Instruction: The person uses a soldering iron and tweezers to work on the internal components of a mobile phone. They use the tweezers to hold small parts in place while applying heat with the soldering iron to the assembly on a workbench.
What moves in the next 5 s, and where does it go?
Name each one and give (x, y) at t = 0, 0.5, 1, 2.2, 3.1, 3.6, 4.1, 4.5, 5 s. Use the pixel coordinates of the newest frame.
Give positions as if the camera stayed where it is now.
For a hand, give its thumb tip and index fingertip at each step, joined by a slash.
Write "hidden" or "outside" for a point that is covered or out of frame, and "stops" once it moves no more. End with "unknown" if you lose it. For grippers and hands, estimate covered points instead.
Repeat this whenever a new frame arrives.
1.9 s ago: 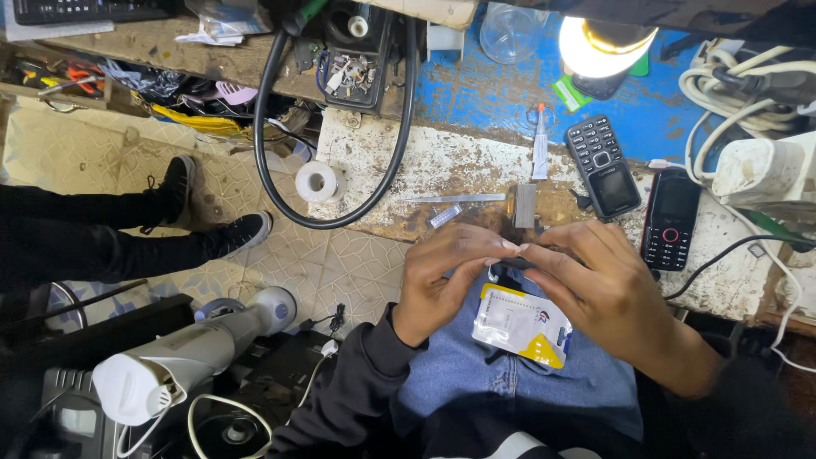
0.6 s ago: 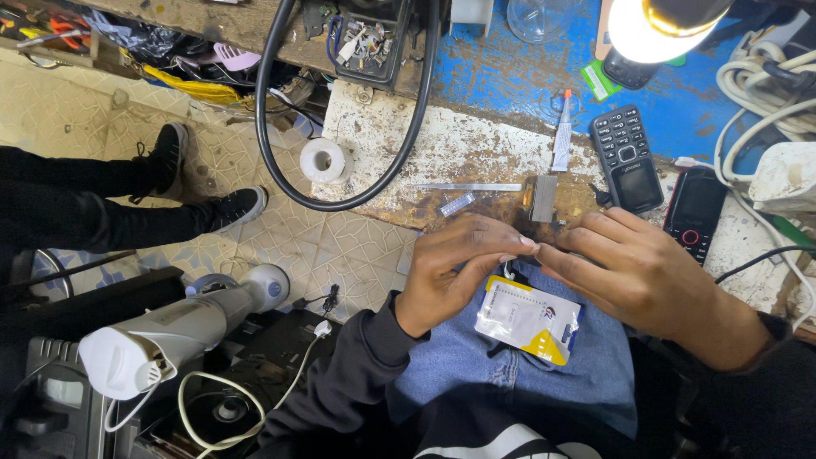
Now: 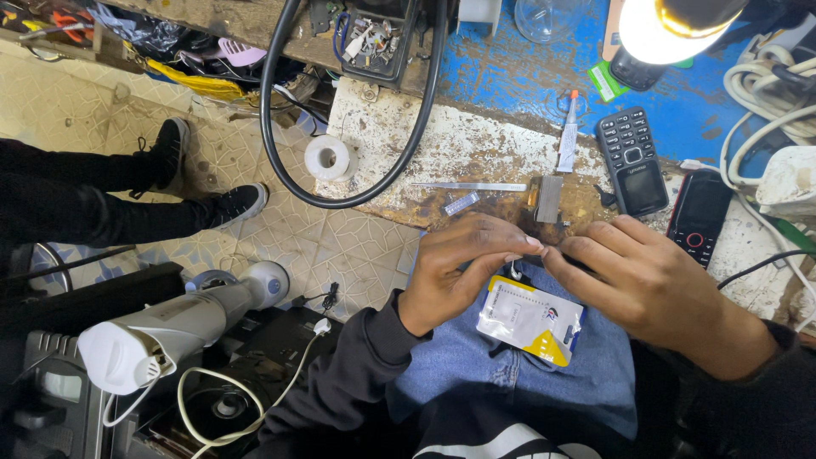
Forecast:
silver metal tweezers: (473, 186) (473, 186) (473, 186) (472, 163) (518, 218) (580, 243) (646, 269) (646, 286) (654, 280)
opened smartphone body: (533, 258) (536, 257) (528, 247) (531, 247) (549, 248) (559, 246) (545, 235) (550, 241) (552, 249)
left hand: (510, 249)/(535, 248) (508, 248)/(533, 247) (473, 156)/(490, 140) (461, 180)/(481, 151) (539, 242)/(537, 245) (550, 240)/(551, 230) (542, 246)/(549, 204) (524, 236)/(558, 223) (528, 261)/(530, 249)
right hand: (566, 275)/(550, 258) (547, 272)/(551, 244) (553, 275)/(555, 251) (556, 271)/(559, 249) (557, 268)/(555, 245) (545, 258)/(550, 226) (563, 236)/(555, 229) (583, 250)/(564, 247) (579, 260)/(578, 249)

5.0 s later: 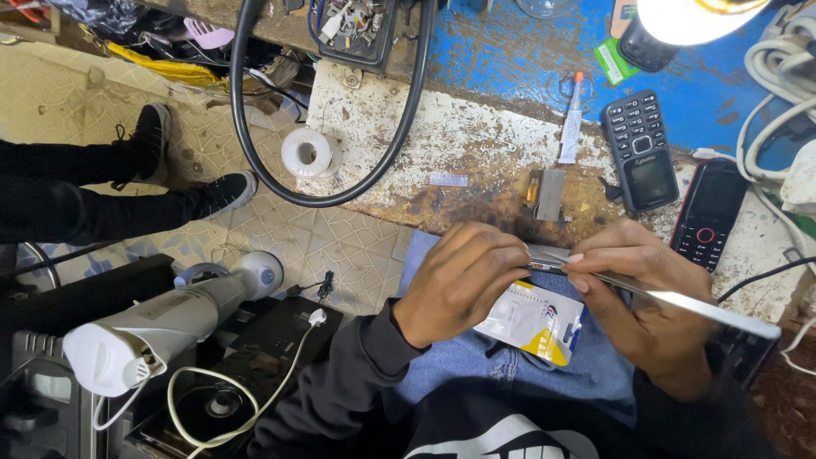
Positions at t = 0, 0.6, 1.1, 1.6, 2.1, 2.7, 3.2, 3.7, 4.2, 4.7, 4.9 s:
silver metal tweezers: (660, 296) (644, 305) stops
right hand: (578, 271)/(577, 259) (571, 293)/(563, 291) stops

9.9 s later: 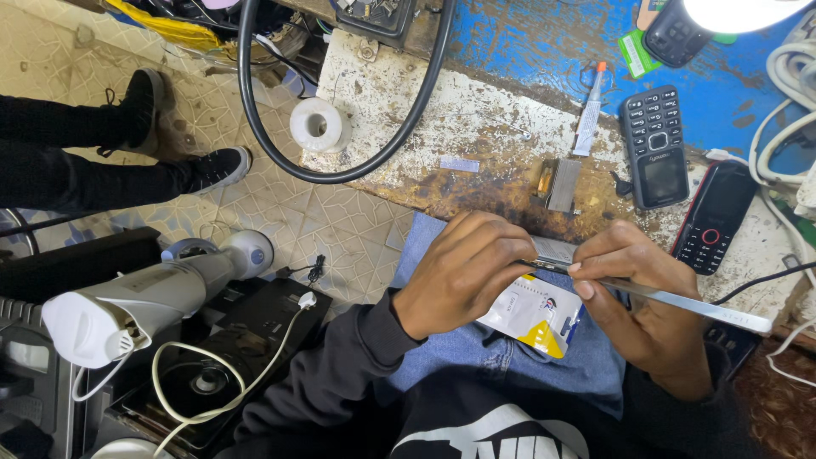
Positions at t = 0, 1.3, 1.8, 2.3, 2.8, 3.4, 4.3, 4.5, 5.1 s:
silver metal tweezers: (657, 295) (657, 296) (655, 295) (657, 295) (656, 295) (655, 295) (660, 297) (662, 296) (674, 294)
opened smartphone body: (553, 255) (554, 255) (553, 255) (554, 255) (553, 255) (552, 256) (559, 257) (563, 256) (581, 261)
left hand: (530, 267)/(532, 256) (531, 267)/(533, 256) (530, 268)/(533, 257) (529, 267)/(534, 257) (530, 268)/(533, 255) (529, 268)/(532, 255) (524, 274)/(539, 268) (531, 274)/(542, 271) (547, 266)/(557, 262)
right hand: (585, 279)/(575, 275) (583, 281)/(575, 278) (582, 281)/(575, 275) (584, 279)/(576, 279) (584, 280)/(576, 278) (580, 281)/(573, 276) (589, 282)/(581, 281) (594, 283)/(583, 282) (609, 281)/(597, 280)

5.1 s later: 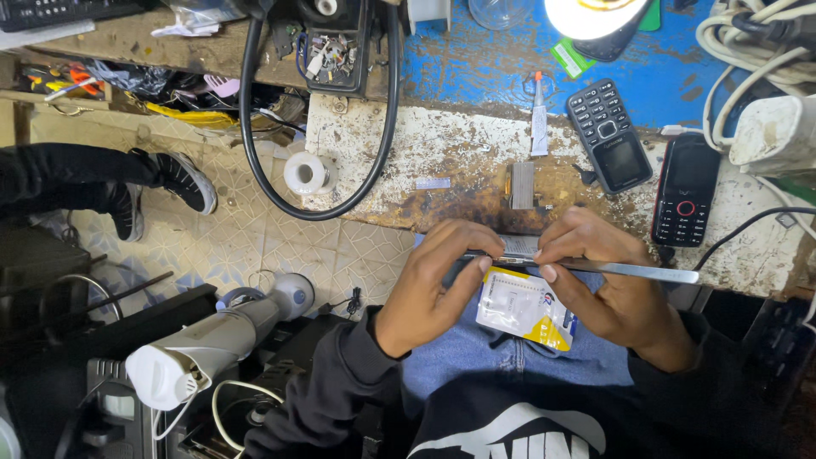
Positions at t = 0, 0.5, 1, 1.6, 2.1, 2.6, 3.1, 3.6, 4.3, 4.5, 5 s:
left hand: (485, 260)/(500, 256) (508, 280)/(509, 263) (488, 265)/(505, 262) (489, 265)/(508, 262) stops

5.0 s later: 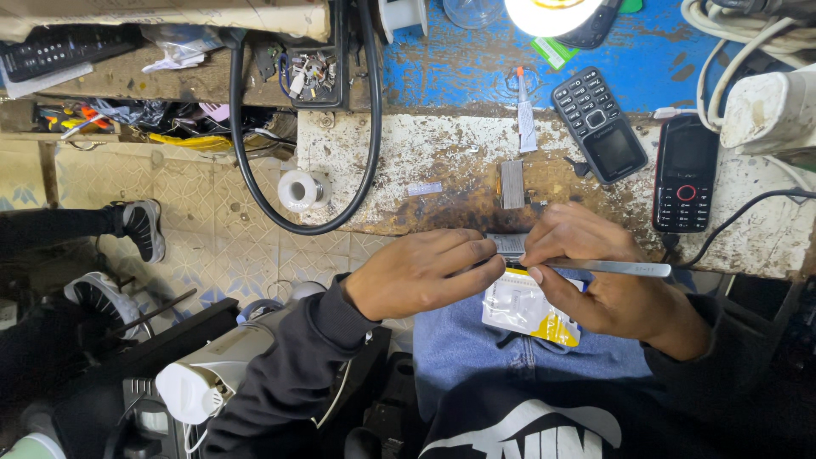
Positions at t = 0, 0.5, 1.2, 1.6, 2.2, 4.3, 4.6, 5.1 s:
silver metal tweezers: (588, 264) (590, 264) (592, 264) (592, 264) (638, 209) (592, 213) stops
opened smartphone body: (511, 249) (512, 248) (514, 248) (514, 249) (535, 248) (521, 264) (521, 263) (523, 254)
soldering iron with red light: hidden hidden hidden hidden hidden hidden (779, 302) (677, 328)
left hand: (487, 270)/(498, 265) (487, 272)/(500, 265) (486, 272)/(501, 264) (489, 274)/(501, 264) (484, 269)/(499, 263) (463, 264)/(496, 273) (467, 267)/(488, 270) (475, 269)/(490, 269)
right hand: (535, 273)/(529, 273) (536, 268)/(531, 272) (538, 270)/(533, 273) (539, 269)/(534, 273) (632, 218)/(650, 242) unknown

